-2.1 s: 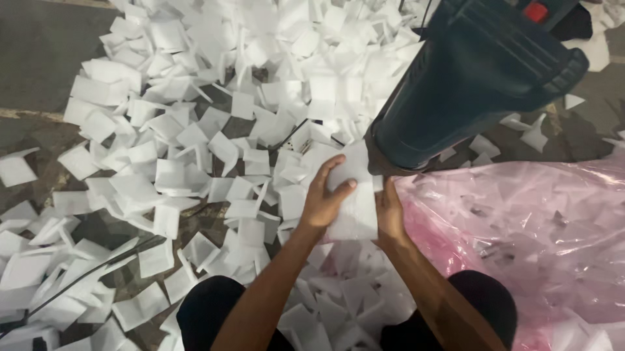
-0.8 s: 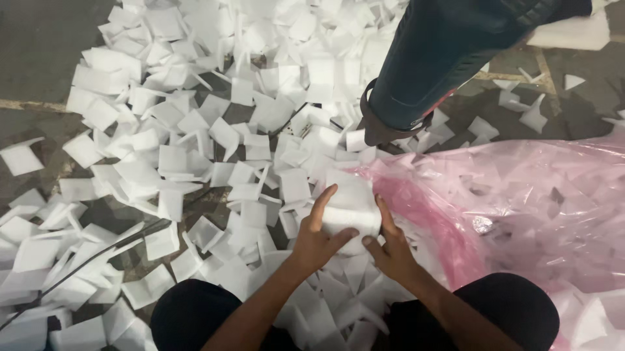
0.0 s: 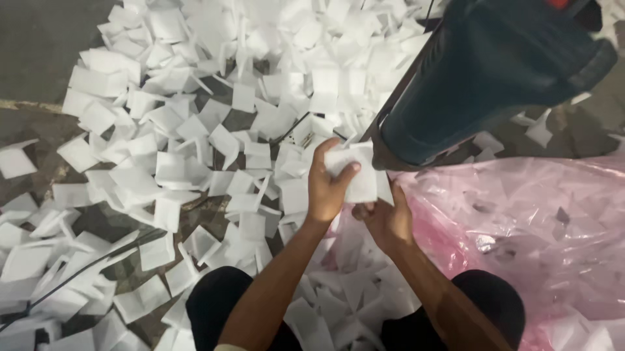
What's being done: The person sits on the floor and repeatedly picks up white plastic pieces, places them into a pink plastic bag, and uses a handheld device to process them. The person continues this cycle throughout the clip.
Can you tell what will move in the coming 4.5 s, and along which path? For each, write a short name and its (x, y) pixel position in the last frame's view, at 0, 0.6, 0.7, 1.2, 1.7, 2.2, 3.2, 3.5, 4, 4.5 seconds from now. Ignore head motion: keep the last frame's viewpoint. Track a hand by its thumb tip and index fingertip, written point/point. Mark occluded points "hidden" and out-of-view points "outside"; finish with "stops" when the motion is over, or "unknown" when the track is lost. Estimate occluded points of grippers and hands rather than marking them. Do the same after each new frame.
white folded foam piece: (352, 174) (356, 209) (349, 223) (432, 190) hidden hidden hidden hidden hidden hidden
white folded foam piece: hidden hidden hidden hidden hidden (331, 232) (345, 236) (348, 228) (353, 190) (354, 233)
white foam triangle: hidden hidden hidden hidden hidden hidden (371, 219) (376, 208) (377, 177) (376, 194)
left hand: (357, 166)/(338, 141) (359, 206)/(346, 178) (353, 219)/(341, 191) (305, 222)/(299, 209) (267, 243)/(266, 243) (317, 229)/(318, 202) (351, 245)/(340, 211) (352, 226)/(343, 197) (357, 180)/(346, 155) (360, 265)/(352, 220)
right hand: (398, 179)/(369, 176) (375, 227)/(377, 196) (362, 243)/(366, 209) (441, 197)/(447, 172) (341, 271)/(330, 250) (364, 248)/(359, 232) (378, 242)/(365, 218) (390, 225)/(364, 219) (386, 183)/(372, 171) (371, 263)/(379, 219)

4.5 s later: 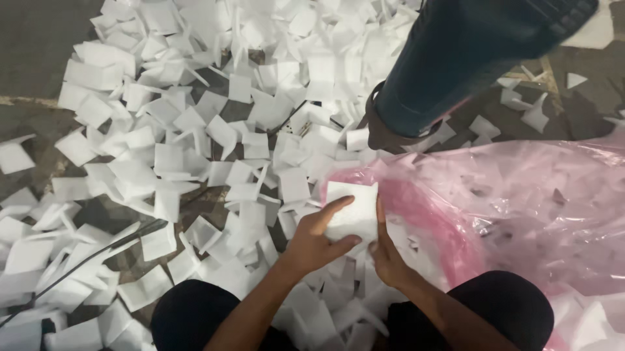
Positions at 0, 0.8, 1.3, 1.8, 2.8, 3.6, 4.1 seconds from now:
white folded foam piece: (353, 212) (348, 202) (351, 135) (349, 189) hidden hidden hidden
white foam triangle: (376, 173) (374, 205) (380, 153) hidden hidden hidden hidden
white foam triangle: hidden hidden hidden hidden hidden (392, 195) (369, 201)
left hand: (358, 244)/(350, 198) (351, 194)/(338, 170) (355, 126)/(341, 108) (349, 180)/(338, 160) (289, 239)/(289, 240) (321, 205)/(332, 196) (354, 225)/(335, 192)
right hand: (371, 242)/(379, 198) (378, 214)/(369, 190) (395, 142)/(370, 146) (367, 208)/(373, 175) (402, 202)/(401, 193) (401, 216)/(405, 197) (370, 226)/(373, 204)

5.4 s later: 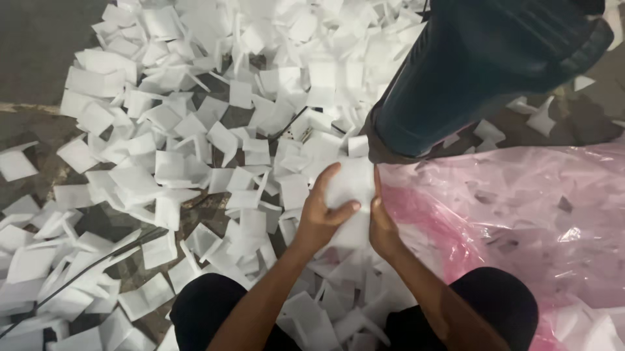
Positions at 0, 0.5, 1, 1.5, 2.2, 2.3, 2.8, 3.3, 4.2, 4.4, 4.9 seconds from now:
white folded foam piece: (351, 200) (351, 227) (350, 235) (346, 196) (353, 203) (352, 221) (344, 232) hidden hidden hidden hidden
white folded foam piece: hidden hidden hidden hidden hidden hidden hidden hidden (327, 231) (340, 238) (348, 228)
white foam triangle: hidden hidden hidden hidden hidden hidden hidden hidden (372, 207) (383, 221) (374, 217)
left hand: (358, 205)/(339, 165) (361, 255)/(348, 209) (357, 242)/(332, 195) (350, 187)/(331, 157) (357, 189)/(341, 162) (357, 209)/(341, 181) (344, 237)/(333, 210) (321, 253)/(316, 240) (321, 236)/(321, 212) (329, 235)/(331, 217) (354, 241)/(337, 208)
right hand: (380, 198)/(373, 174) (362, 260)/(378, 212) (366, 256)/(381, 217) (393, 199)/(366, 187) (384, 213)/(378, 184) (376, 235)/(379, 201) (364, 254)/(370, 223) (518, 211)/(520, 191) (364, 221)/(371, 202) (388, 224)/(392, 203) (380, 238)/(374, 207)

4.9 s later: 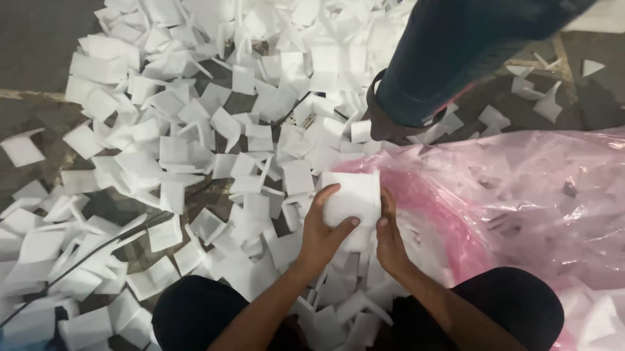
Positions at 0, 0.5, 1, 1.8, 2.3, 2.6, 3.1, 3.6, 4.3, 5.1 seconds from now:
white folded foam piece: (351, 207) (357, 191) (357, 184) (358, 206) (352, 195) (349, 151) (347, 155) (356, 195) hidden hidden
white foam triangle: (377, 197) (385, 174) (381, 165) (380, 189) (380, 203) (383, 161) hidden hidden hidden hidden
left hand: (356, 220)/(339, 187) (358, 186)/(346, 158) (360, 178)/(345, 147) (360, 234)/(339, 177) (355, 189)/(335, 154) (353, 142)/(329, 113) (349, 146)/(325, 118) (352, 191)/(339, 163) (305, 245)/(292, 215) (338, 206)/(345, 191)
right hand: (383, 217)/(378, 188) (401, 180)/(372, 172) (389, 177)/(382, 153) (373, 234)/(391, 195) (386, 203)/(374, 182) (396, 156)/(371, 154) (382, 164)/(373, 144) (376, 205)/(382, 177) (393, 218)/(388, 210) (401, 202)/(402, 183)

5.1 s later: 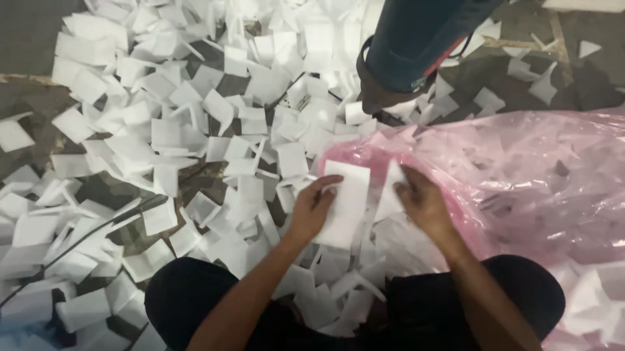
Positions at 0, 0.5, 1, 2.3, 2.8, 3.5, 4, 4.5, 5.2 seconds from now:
white folded foam piece: (343, 203) (348, 214) (359, 206) (362, 182) (362, 181) (354, 174) (356, 113) (354, 184) (389, 199)
white foam triangle: (391, 192) (375, 207) (386, 189) hidden hidden (382, 179) (386, 131) hidden hidden
left hand: (334, 192)/(340, 177) (351, 211)/(342, 186) (365, 209)/(350, 177) (368, 204)/(353, 161) (365, 205)/(341, 158) (355, 166)/(337, 141) (360, 102)/(339, 80) (357, 181)/(342, 157) (370, 203)/(359, 182)
right hand: (396, 187)/(397, 168) (382, 211)/(378, 183) (392, 206)/(392, 175) (381, 202)/(390, 166) (374, 203)/(390, 166) (396, 168)/(368, 163) (393, 115)/(373, 116) (368, 205)/(386, 167) (402, 186)/(399, 161)

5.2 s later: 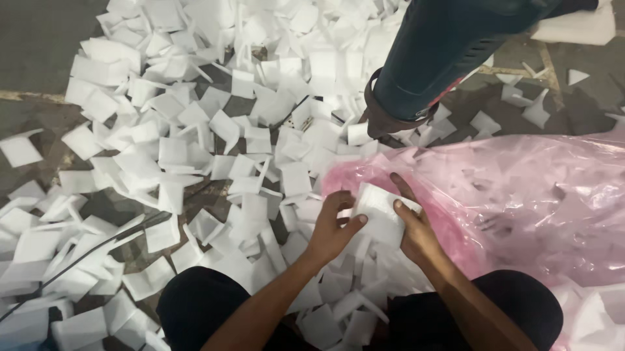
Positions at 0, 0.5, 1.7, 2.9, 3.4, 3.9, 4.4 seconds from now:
white folded foam piece: (383, 214) (392, 197) (373, 210) hidden hidden hidden hidden
white folded foam piece: hidden hidden hidden hidden (325, 178) (356, 219) (351, 225)
white foam triangle: hidden hidden hidden hidden hidden (390, 208) (378, 203)
left hand: (365, 218)/(354, 197) (366, 190)/(369, 171) (353, 215)/(351, 183) (274, 191)/(266, 175) (334, 196)/(327, 188) (338, 229)/(336, 200) (352, 225)/(343, 195)
right hand: (396, 202)/(394, 177) (406, 181)/(400, 162) (386, 200)/(381, 187) (360, 251)/(349, 236) (378, 222)/(372, 212) (392, 217)/(397, 191) (389, 217)/(381, 201)

